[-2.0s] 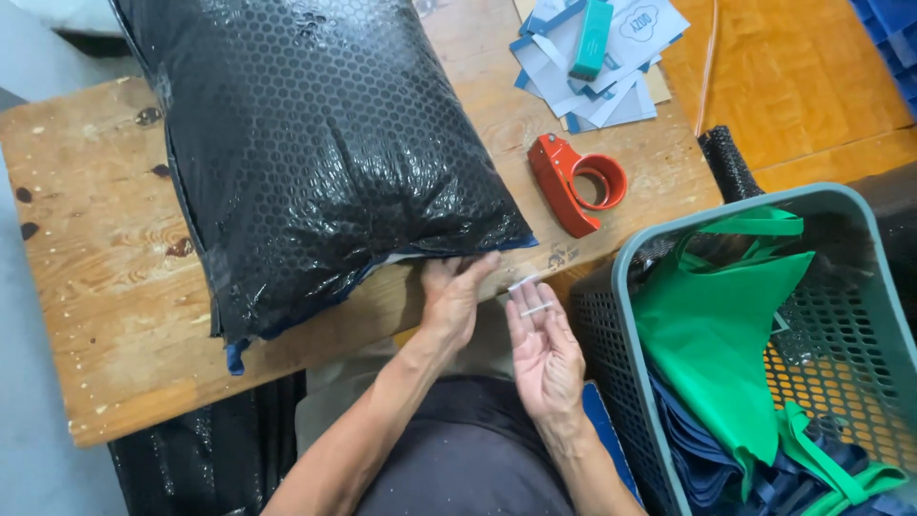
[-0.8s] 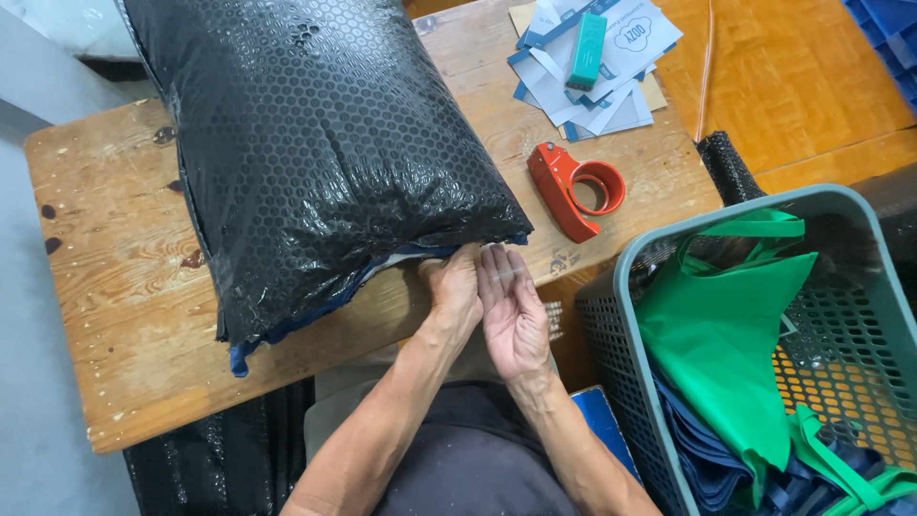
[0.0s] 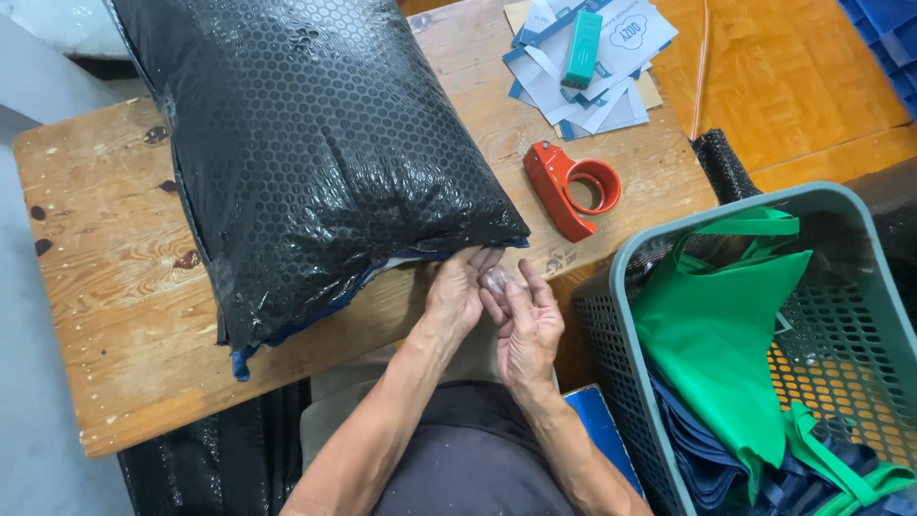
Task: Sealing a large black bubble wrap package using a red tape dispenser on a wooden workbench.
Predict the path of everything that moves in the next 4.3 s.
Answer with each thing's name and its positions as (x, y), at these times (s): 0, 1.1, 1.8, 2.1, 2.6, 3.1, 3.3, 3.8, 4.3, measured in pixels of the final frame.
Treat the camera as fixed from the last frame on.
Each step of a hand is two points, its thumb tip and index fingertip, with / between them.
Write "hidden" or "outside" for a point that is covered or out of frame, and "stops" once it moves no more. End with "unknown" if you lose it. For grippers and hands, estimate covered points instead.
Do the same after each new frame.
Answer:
large black bubble wrap package: (318, 143) (311, 161) stops
piece of clear tape: (496, 280) (497, 280) (508, 259) (497, 268) (497, 279) stops
left hand: (487, 240)/(488, 236) (475, 231)/(464, 228) (473, 229)/(463, 237) (476, 234)/(462, 245) (500, 273)/(487, 268) (498, 282)/(475, 268) (499, 284)/(475, 271) (489, 282)/(464, 275) (500, 284)/(474, 280)
right hand: (512, 285)/(521, 263) (503, 297)/(501, 277) (520, 262)/(514, 236) (503, 266)/(493, 263) (509, 287)/(497, 277) (519, 284)/(536, 256) (501, 283)/(526, 257) (540, 276)/(553, 259) (506, 278)/(529, 262)

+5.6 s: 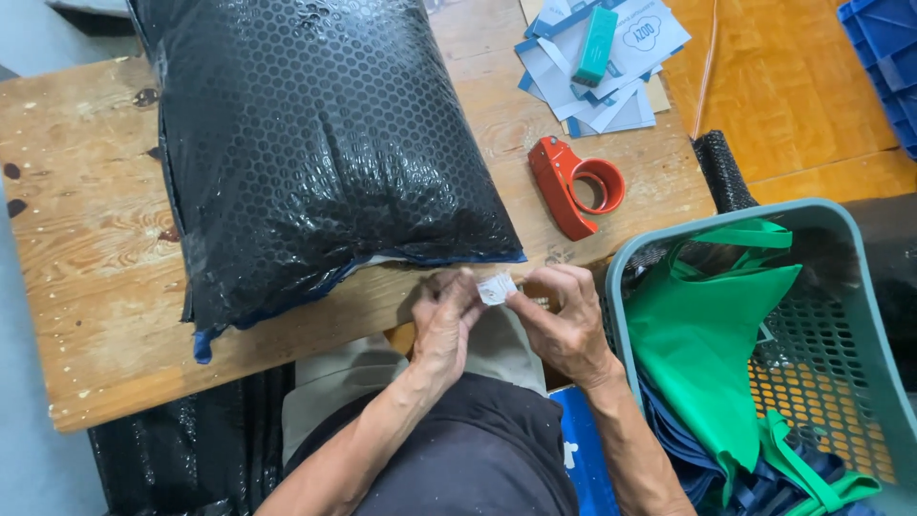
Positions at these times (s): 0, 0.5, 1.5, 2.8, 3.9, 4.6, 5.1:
piece of clear tape: (496, 288) (485, 265) (477, 235) (477, 231) hidden hidden hidden
left hand: (475, 261)/(451, 269) (460, 240)/(458, 242) (458, 238)/(460, 206) (463, 219)/(457, 212) (463, 213)/(457, 211) (470, 222)/(456, 211) (463, 246)/(460, 210)
right hand: (513, 298)/(508, 299) (497, 264)/(498, 263) (487, 213)/(490, 214) (502, 202)/(494, 211) (480, 241)/(473, 235) (484, 222)/(479, 252) (470, 244)/(473, 239)

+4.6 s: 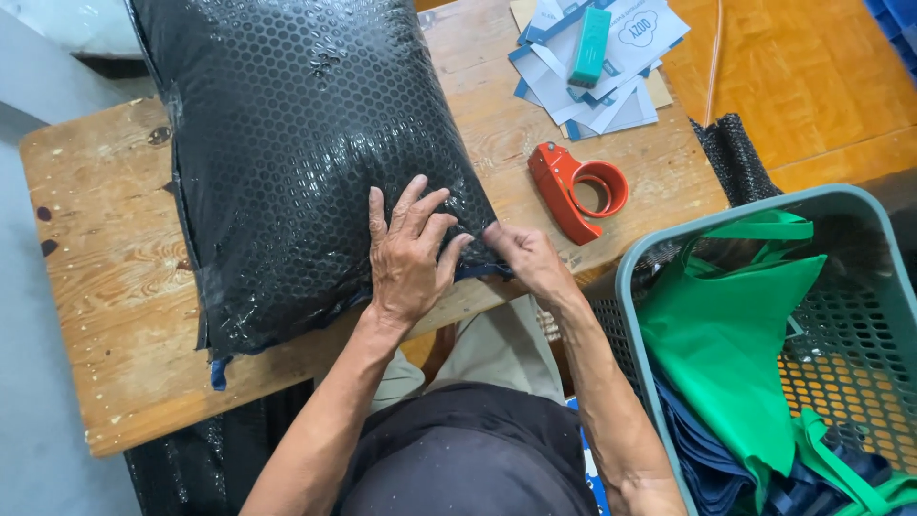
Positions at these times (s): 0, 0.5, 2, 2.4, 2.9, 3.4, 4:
red tape dispenser: (576, 189) (576, 189) (497, 371) (460, 379) (467, 405) stops
left hand: (471, 232)/(455, 223) (466, 256)/(460, 222) (439, 315)/(471, 309) (437, 330)/(445, 321) (405, 318)/(407, 308) (397, 312)/(399, 301) (384, 317)/(387, 304)
right hand: (486, 231)/(484, 261) (473, 254)/(477, 249) (510, 382)/(514, 352) (463, 422)/(480, 349) (487, 434)/(479, 364) (503, 444)/(484, 369) (503, 439)/(489, 364)

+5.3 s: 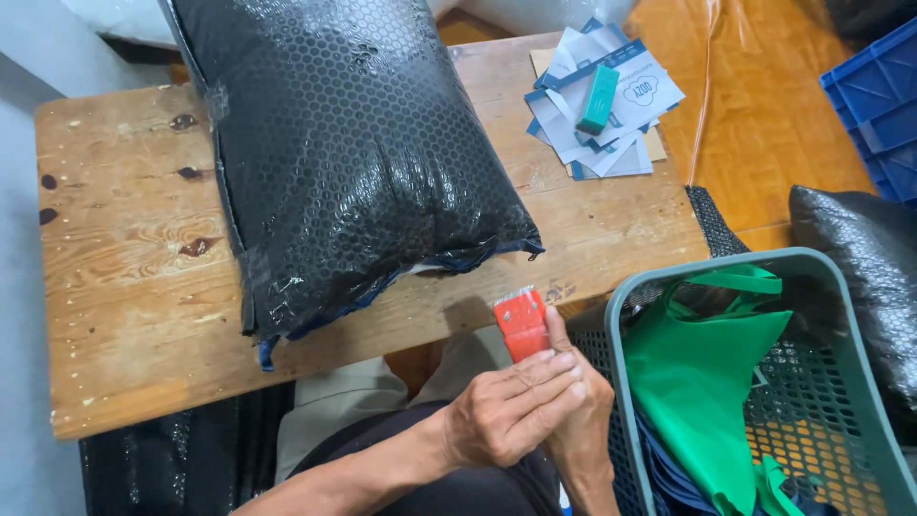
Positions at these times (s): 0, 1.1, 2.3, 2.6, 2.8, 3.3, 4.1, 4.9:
red tape dispenser: (526, 330) (596, 218) (574, 235) stops
piece of clear tape: hidden (445, 305) (404, 450) (460, 377) (426, 374) (415, 398) (402, 369) (426, 388)
left hand: (553, 414)/(581, 391) (423, 298)/(443, 264) (374, 374)/(390, 341) (325, 371)/(322, 357) (345, 391)/(345, 341) (421, 406)/(418, 400) (391, 363)/(386, 357) (315, 347)/(213, 324)
right hand: (546, 364)/(558, 317) (570, 240)/(607, 197) (437, 466)/(445, 468) (479, 358)/(476, 359) (439, 363)/(442, 352) (426, 392)/(409, 339) (455, 354)/(426, 347) (424, 402)/(419, 367)

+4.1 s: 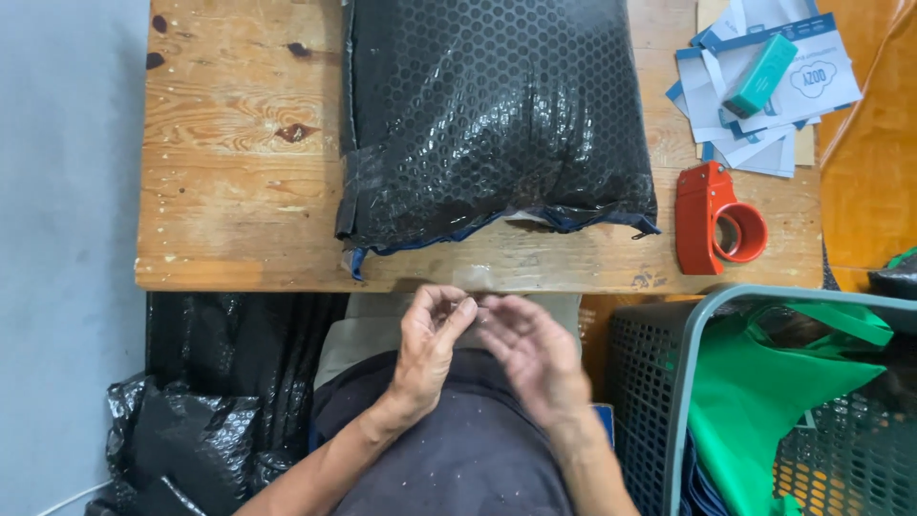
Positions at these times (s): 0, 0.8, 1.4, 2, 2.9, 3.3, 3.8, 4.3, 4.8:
large black bubble wrap package: (491, 79) (491, 79) (495, 77) (494, 77) (513, 69) (519, 71) (523, 87) stops
piece of clear tape: (481, 312) (500, 337) (449, 338) (435, 355) (490, 263) (489, 260) (479, 326) (467, 340) (492, 398)
left hand: (472, 303)/(465, 295) (402, 265)/(306, 214) (399, 237)/(357, 183) (384, 252)/(352, 217) (399, 240)/(391, 238) (426, 257)/(390, 235) (423, 266)/(382, 247) (450, 340)/(450, 346) (425, 307)/(409, 297)
right hand: (545, 313)/(509, 297) (497, 351)/(495, 314) (419, 337)/(408, 279) (424, 354)/(407, 292) (480, 261)/(444, 225) (466, 253)/(441, 228) (475, 324)/(498, 291) (463, 347)/(478, 311) (485, 383)/(483, 331)

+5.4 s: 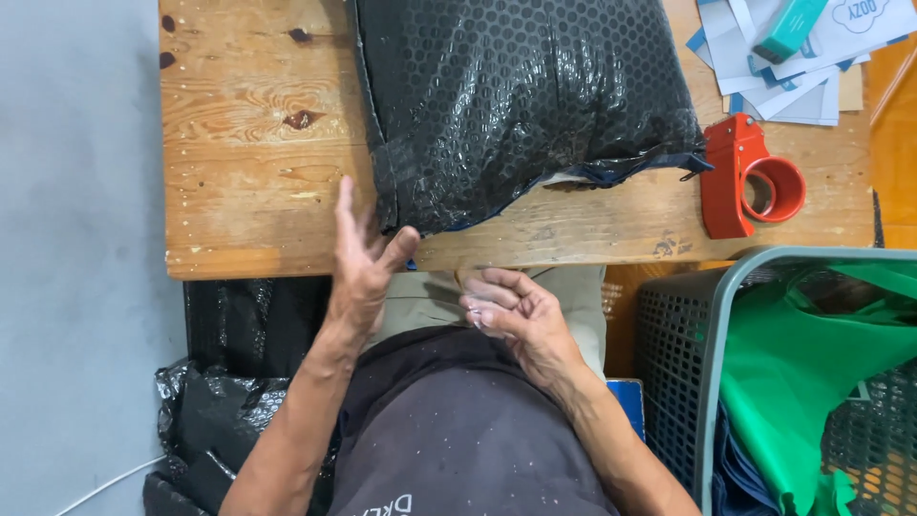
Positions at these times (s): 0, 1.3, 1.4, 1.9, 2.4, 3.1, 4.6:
large black bubble wrap package: (521, 50) (527, 44) (525, 44) (523, 39) (526, 39) (512, 39) (467, 16)
piece of clear tape: (480, 315) (453, 273) (457, 276) (460, 281) (470, 287) (457, 274) (422, 238)
left hand: (424, 223)/(343, 170) (445, 210)/(398, 163) (441, 218)/(411, 178) (439, 247)/(444, 208) (449, 228)/(437, 206) (441, 215)/(441, 231) (421, 228)/(426, 227)
right hand: (479, 317)/(485, 273) (446, 260)/(447, 232) (449, 261)/(458, 238) (463, 261)/(461, 260) (476, 279)/(476, 257) (472, 293)/(455, 267) (429, 227)/(430, 231)

